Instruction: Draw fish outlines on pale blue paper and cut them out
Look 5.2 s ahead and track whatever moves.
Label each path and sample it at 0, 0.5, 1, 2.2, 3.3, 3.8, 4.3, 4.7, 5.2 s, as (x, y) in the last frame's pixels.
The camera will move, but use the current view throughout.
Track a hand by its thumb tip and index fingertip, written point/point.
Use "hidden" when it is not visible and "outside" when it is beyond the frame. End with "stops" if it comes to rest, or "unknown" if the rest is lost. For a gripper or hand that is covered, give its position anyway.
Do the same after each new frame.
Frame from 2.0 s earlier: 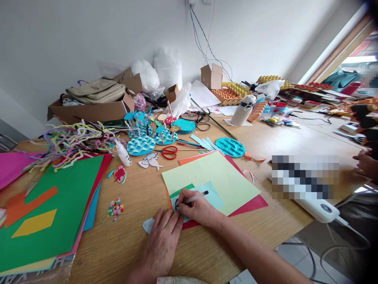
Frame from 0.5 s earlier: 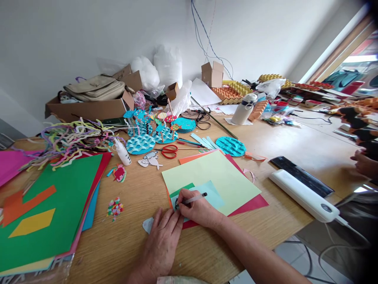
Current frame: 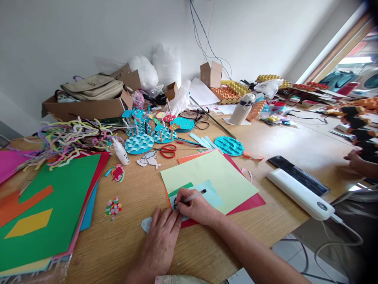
right hand: (182, 207)/(178, 207) (182, 207)/(178, 207) (182, 205)/(178, 206) (183, 200)/(181, 200) (182, 202)/(180, 202) (183, 200)/(181, 200) stops

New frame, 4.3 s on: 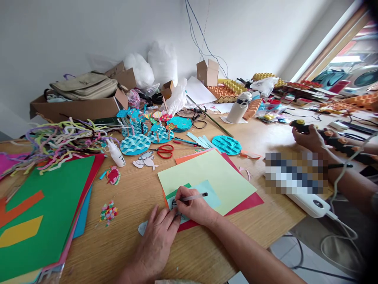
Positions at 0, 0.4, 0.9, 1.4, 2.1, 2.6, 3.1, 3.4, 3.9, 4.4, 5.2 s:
left hand: (173, 226)/(181, 217) (174, 226)/(182, 217) (172, 225)/(181, 218) (173, 225)/(181, 218) (172, 225)/(181, 217) (172, 225)/(181, 217) (172, 224)/(182, 217) (172, 221)/(184, 212) (173, 220)/(182, 212) stops
right hand: (180, 203)/(178, 204) (181, 203)/(177, 203) (180, 201)/(178, 201) (181, 201)/(179, 201) (182, 201)/(179, 202) (181, 201)/(178, 201) (182, 200)/(180, 201) (182, 201)/(179, 201) (182, 201)/(179, 202) (182, 201)/(179, 201) (185, 197)/(183, 195)

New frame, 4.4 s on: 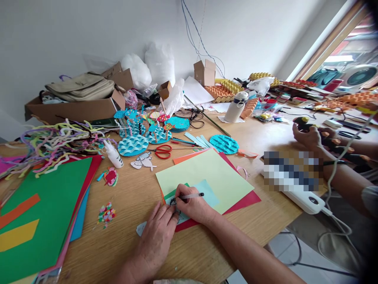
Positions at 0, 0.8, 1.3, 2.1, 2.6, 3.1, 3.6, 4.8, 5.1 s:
black marker pen: (189, 196) (194, 191) (194, 189) (193, 189) (193, 186) (193, 186) (193, 186) (195, 191) (194, 193)
right hand: (181, 201)/(178, 201) (183, 196)/(181, 195) (182, 195)/(181, 194) (183, 195)/(181, 194) (183, 195)/(181, 193) (183, 194)/(182, 192) (183, 194)/(182, 192) (184, 196)/(182, 196) (183, 199)/(181, 199)

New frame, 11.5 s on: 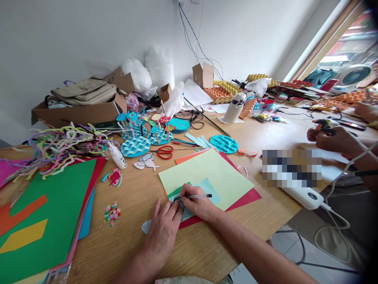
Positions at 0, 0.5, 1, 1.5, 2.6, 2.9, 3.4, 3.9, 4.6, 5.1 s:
black marker pen: (197, 196) (197, 196) (197, 195) (196, 196) (199, 199) (196, 196) (195, 196) (198, 198) (204, 199) (197, 195)

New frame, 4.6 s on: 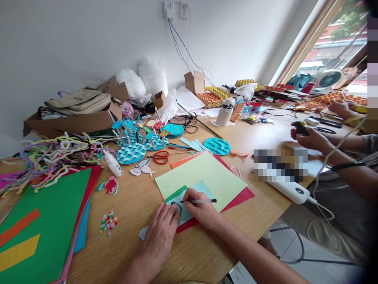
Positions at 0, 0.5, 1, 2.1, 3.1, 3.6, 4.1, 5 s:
black marker pen: (200, 201) (193, 198) (197, 201) (198, 203) (199, 208) (201, 210) (199, 208) (202, 218)
right hand: (187, 204)/(185, 204) (184, 204)/(180, 204) (188, 207)/(185, 207) (188, 207)/(186, 207) (189, 210)/(186, 210) (190, 212)/(187, 212) (188, 209)/(184, 209) (190, 217)/(186, 216)

